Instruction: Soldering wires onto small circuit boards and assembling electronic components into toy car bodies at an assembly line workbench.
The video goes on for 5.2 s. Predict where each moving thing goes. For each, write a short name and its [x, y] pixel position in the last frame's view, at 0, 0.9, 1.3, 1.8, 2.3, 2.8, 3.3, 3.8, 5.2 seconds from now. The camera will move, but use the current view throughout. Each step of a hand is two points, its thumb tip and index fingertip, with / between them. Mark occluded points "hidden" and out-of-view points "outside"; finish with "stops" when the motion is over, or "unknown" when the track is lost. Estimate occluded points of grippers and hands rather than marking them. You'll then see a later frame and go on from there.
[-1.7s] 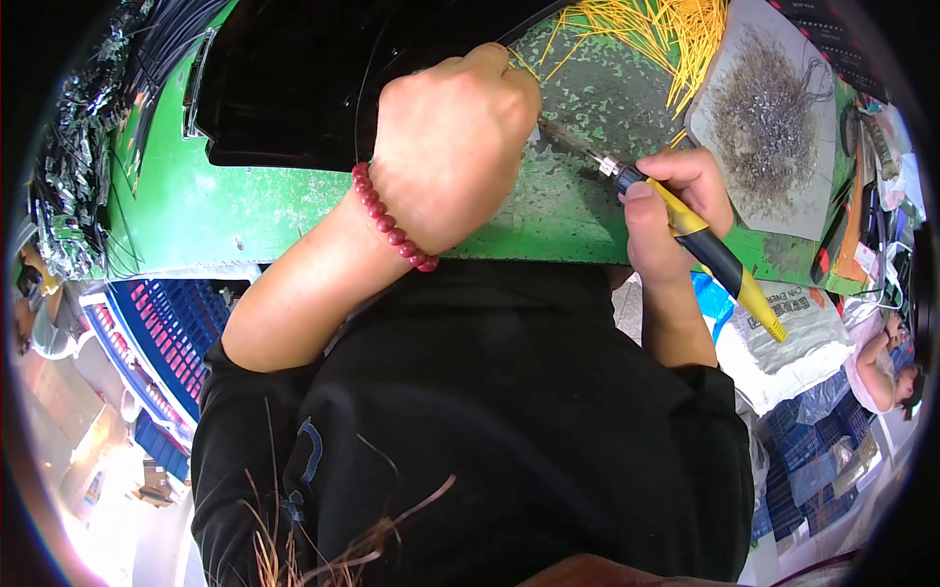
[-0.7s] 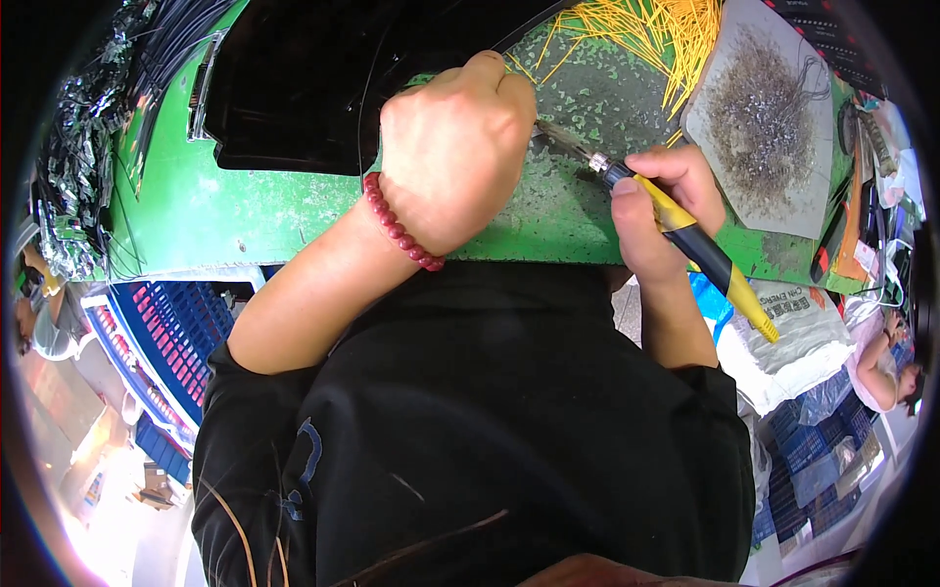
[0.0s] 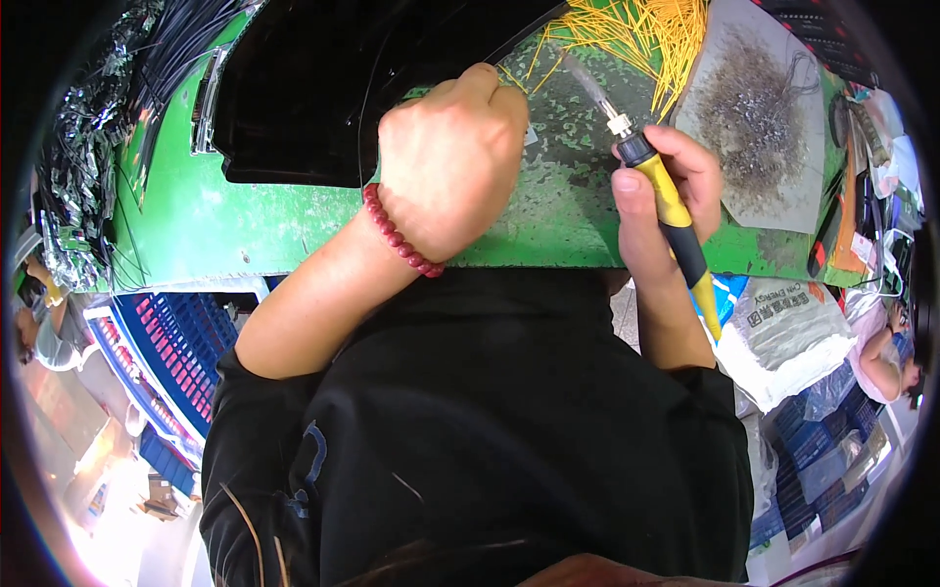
yellow and black soldering iron: [661, 191] [618, 181] [589, 187] [584, 189] [588, 179] [591, 178] [653, 197] [654, 204] [654, 217]
black plastic toy car body: [350, 82] [350, 82] [350, 82] outside [356, 52] stops
thin black wire: hidden hidden hidden outside [450, 27] [472, 32] [453, 35] [451, 37] [429, 40]
left hand: [504, 118]/[495, 123] [494, 145]/[495, 131] [467, 121]/[444, 103] [472, 59]/[463, 25] [488, 151]/[510, 134] [498, 188]/[516, 171] [507, 165]/[507, 155] [523, 169]/[520, 162] [509, 168]/[502, 163]
right hand: [611, 176]/[651, 130] [559, 129]/[569, 102] [554, 151]/[551, 134] [552, 157]/[549, 142] [548, 145]/[549, 127] [549, 140]/[548, 123] [560, 183]/[605, 134] [559, 175]/[602, 134] [570, 189]/[623, 142]

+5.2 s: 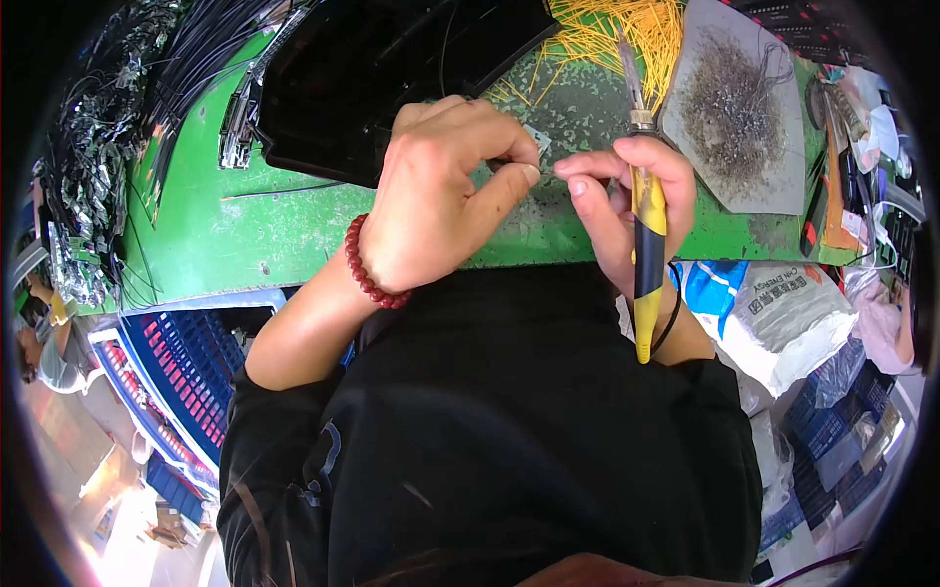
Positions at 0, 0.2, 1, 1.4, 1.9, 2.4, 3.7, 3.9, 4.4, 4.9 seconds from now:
yellow and black soldering iron: [649, 203] [652, 192] [670, 202] [670, 228] [661, 232] [659, 232] [597, 188] [593, 188] [652, 218] [662, 232]
black plastic toy car body: [382, 76] [382, 76] [371, 85] [354, 90] [349, 94] [345, 95] [348, 95] [348, 95] [341, 96] [338, 100]
left hand: [519, 170]/[514, 166] [525, 168]/[519, 165] [515, 161]/[513, 157] [516, 151]/[512, 151] [515, 148]/[510, 151] [514, 148]/[510, 148] [515, 154]/[510, 146] [517, 154]/[511, 147] stops
right hand: [573, 186]/[617, 139] [574, 185]/[618, 135] [641, 172]/[623, 122] [642, 208]/[650, 187] [624, 220]/[640, 202] [622, 218]/[637, 198] [537, 178]/[547, 123] [543, 175]/[553, 121] [615, 203]/[620, 142] [630, 215]/[645, 197]

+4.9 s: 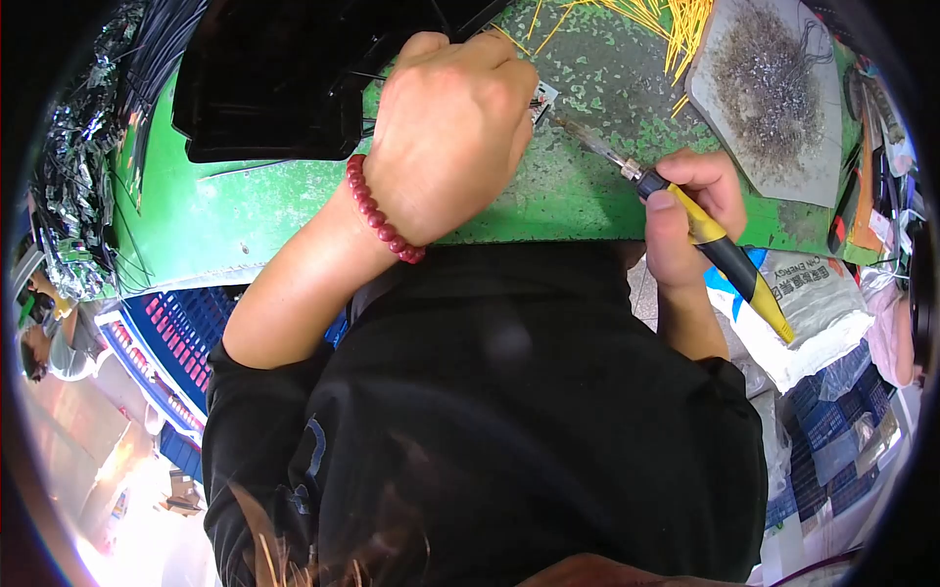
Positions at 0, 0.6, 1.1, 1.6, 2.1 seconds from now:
yellow and black soldering iron: [686, 214] [677, 211] [693, 205] [687, 205] [706, 199]
right hand: [650, 191]/[668, 170] [627, 187]/[648, 167] [662, 181]/[668, 161] [639, 175]/[655, 164] [683, 175]/[689, 151]

